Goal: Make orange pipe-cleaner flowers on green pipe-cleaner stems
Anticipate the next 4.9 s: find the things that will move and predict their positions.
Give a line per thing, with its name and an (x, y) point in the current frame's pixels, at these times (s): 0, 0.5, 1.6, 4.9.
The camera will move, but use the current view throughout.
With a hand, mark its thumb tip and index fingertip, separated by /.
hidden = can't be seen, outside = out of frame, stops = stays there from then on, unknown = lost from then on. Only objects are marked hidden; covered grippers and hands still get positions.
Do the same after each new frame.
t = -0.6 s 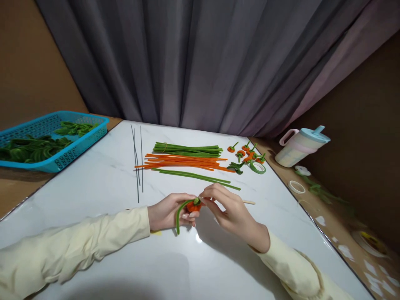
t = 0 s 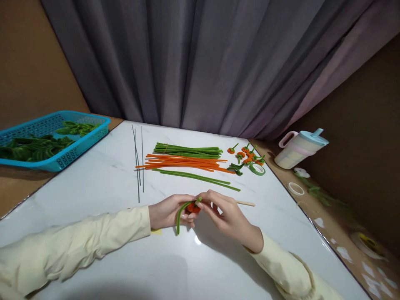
orange pipe-cleaner flower with green stem: (193, 207) (194, 206) (209, 208) (197, 208)
left hand: (198, 198)/(198, 209) (198, 198)/(198, 208) (195, 217)/(206, 214) (110, 200)/(104, 205)
right hand: (202, 203)/(196, 204) (206, 199)/(201, 197) (303, 171)/(305, 177) (271, 201)/(267, 198)

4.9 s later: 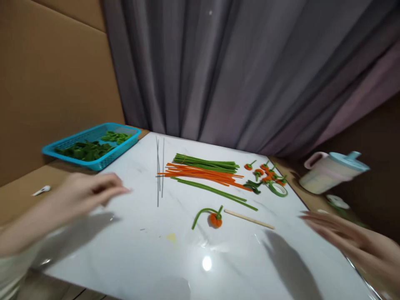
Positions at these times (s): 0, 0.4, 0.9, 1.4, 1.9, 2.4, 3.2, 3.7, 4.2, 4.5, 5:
orange pipe-cleaner flower with green stem: (215, 219) (219, 220) (227, 209) (228, 219) (218, 212) (223, 206) (226, 202) stops
thin wooden stick: (249, 219) (249, 219) (249, 219) (249, 219) (242, 216) (247, 204) (250, 220) (250, 221) (252, 226) (258, 237) (260, 236)
left hand: (143, 199)/(136, 203) (222, 234)/(220, 212) (232, 213)/(231, 209) (227, 208)/(233, 217) (220, 202)/(228, 211) (222, 198)/(230, 202) (224, 196)/(229, 195) (225, 196)/(229, 196) (225, 195)/(229, 192) (225, 195)/(229, 193) (229, 197)/(233, 195)
right hand: (295, 227)/(290, 222) (225, 216)/(222, 213) (234, 212)/(232, 211) (239, 220)/(228, 215) (244, 215)/(240, 212) (251, 209)/(238, 204) (241, 208)/(227, 191) (239, 211)/(225, 191) (234, 210)/(225, 191) (234, 210)/(226, 190) (236, 210)/(225, 194)

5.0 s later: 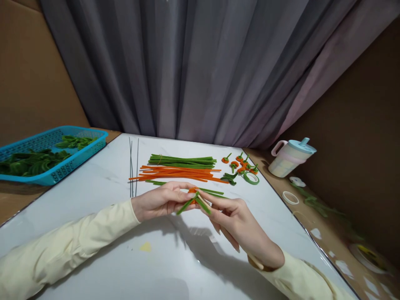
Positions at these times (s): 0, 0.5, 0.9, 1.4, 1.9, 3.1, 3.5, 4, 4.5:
orange pipe-cleaner flower with green stem: (194, 197) (195, 196) (194, 203) (196, 215) (196, 218) (199, 223) (198, 224) (198, 221) (200, 221)
thin wooden stick: (224, 229) (226, 230) (227, 212) (228, 215) hidden (244, 216) stops
left hand: (196, 195)/(201, 191) (199, 199)/(206, 187) (192, 195)/(204, 200) (194, 208)/(206, 208) (195, 213)/(203, 214) (198, 216)/(204, 225) (198, 217)/(202, 225) (203, 211)/(204, 227) (205, 214)/(203, 228)
right hand: (202, 207)/(195, 191) (205, 203)/(197, 190) (223, 212)/(222, 213) (218, 214)/(214, 207) (205, 209)/(203, 206) (206, 218)/(205, 218) (208, 217)/(202, 221) (207, 215)/(209, 218) (210, 216)/(208, 223)

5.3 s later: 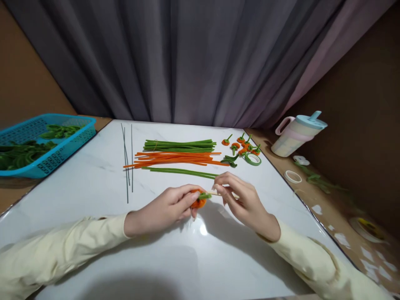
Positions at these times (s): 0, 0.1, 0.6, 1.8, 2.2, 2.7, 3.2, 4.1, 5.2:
orange pipe-cleaner flower with green stem: (199, 200) (199, 200) (199, 205) (191, 180) (191, 184) (194, 192) (195, 192) (195, 190) (193, 194)
left hand: (200, 194)/(205, 202) (200, 197)/(208, 197) (200, 203)/(208, 202) (192, 180)/(196, 172) (189, 182)/(196, 178) (190, 190)/(190, 190) (194, 191)/(191, 192) (197, 194)/(202, 191) (193, 187)/(194, 185)
right hand: (218, 189)/(213, 194) (213, 190)/(211, 199) (205, 196)/(206, 207) (198, 201)/(194, 191) (197, 187)/(198, 187) (197, 193)/(199, 192) (199, 193)/(200, 193) (207, 195)/(197, 192) (197, 204)/(200, 207)

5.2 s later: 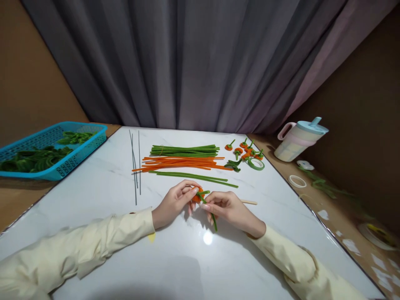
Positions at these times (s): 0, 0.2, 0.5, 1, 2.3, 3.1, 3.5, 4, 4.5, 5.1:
orange pipe-cleaner flower with green stem: (199, 197) (199, 197) (199, 197) (196, 191) (197, 185) (199, 188) (199, 193) (198, 197) (199, 190) (195, 187)
thin wooden stick: (246, 202) (246, 202) (246, 202) (223, 194) (239, 222) (231, 227) (223, 212) (230, 217) (225, 208) (225, 212)
left hand: (199, 190)/(200, 188) (200, 190)/(200, 189) (199, 189)/(199, 190) (196, 187)/(201, 182) (197, 193)/(194, 186) (204, 196)/(194, 194) (205, 197)/(201, 194) (199, 184)/(201, 190) (204, 191)/(205, 187) (199, 185)/(197, 192)
right hand: (203, 206)/(205, 210) (200, 208)/(203, 212) (204, 206)/(207, 212) (236, 201)/(229, 200) (215, 195)/(206, 177) (210, 206)/(197, 192) (212, 209)/(200, 211) (221, 210)/(200, 197) (215, 203)/(203, 187) (212, 201)/(211, 181)

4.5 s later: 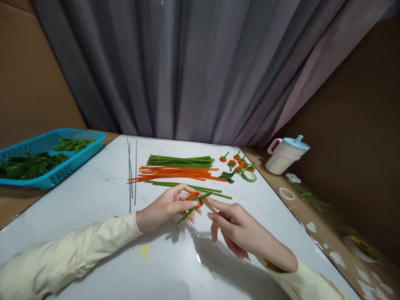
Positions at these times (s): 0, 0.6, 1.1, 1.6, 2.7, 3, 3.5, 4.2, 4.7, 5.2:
orange pipe-cleaner flower with green stem: (195, 201) (191, 198) (191, 208) (191, 213) (191, 212) (191, 213) (188, 222) (194, 211) stops
thin wooden stick: (219, 219) (219, 223) (208, 207) (224, 208) stops
left hand: (199, 202)/(200, 198) (195, 196)/(193, 203) (193, 200)/(197, 204) (195, 204)/(194, 210) (193, 205)/(194, 211) (194, 203)/(195, 211) (195, 213)/(194, 222) (193, 203)/(200, 209) (195, 208)/(201, 214) (195, 206)/(200, 211)
right hand: (209, 214)/(198, 198) (206, 211)/(206, 192) (212, 212)/(207, 208) (204, 215)/(194, 212) (203, 215)/(196, 217) (205, 219)/(197, 219) (195, 219)/(192, 218) (200, 205)/(195, 203) (198, 208)/(192, 209) (199, 207)/(195, 205)

